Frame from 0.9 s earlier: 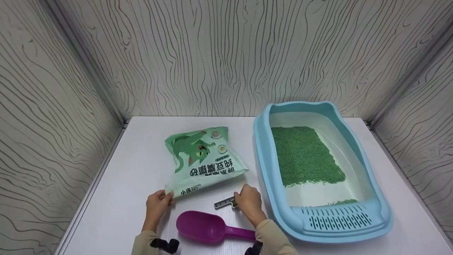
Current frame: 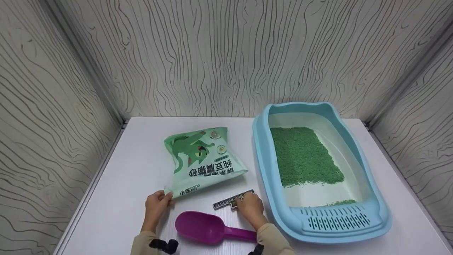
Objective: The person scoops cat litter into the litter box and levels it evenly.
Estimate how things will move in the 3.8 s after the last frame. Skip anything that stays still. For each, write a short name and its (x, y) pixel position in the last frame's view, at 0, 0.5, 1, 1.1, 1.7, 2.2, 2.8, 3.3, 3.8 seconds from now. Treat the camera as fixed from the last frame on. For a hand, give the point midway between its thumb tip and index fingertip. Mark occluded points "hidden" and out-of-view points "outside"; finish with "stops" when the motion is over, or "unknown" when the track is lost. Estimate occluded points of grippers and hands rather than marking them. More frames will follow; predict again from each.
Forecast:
metal bag sealing clip: (234, 200) (233, 198) (230, 197) (229, 197) (222, 191) (216, 192) (212, 187) (211, 184) hidden
right hand: (245, 207) (244, 206) (241, 204) (240, 203) (231, 200) (225, 201) (222, 196) (220, 193) unknown

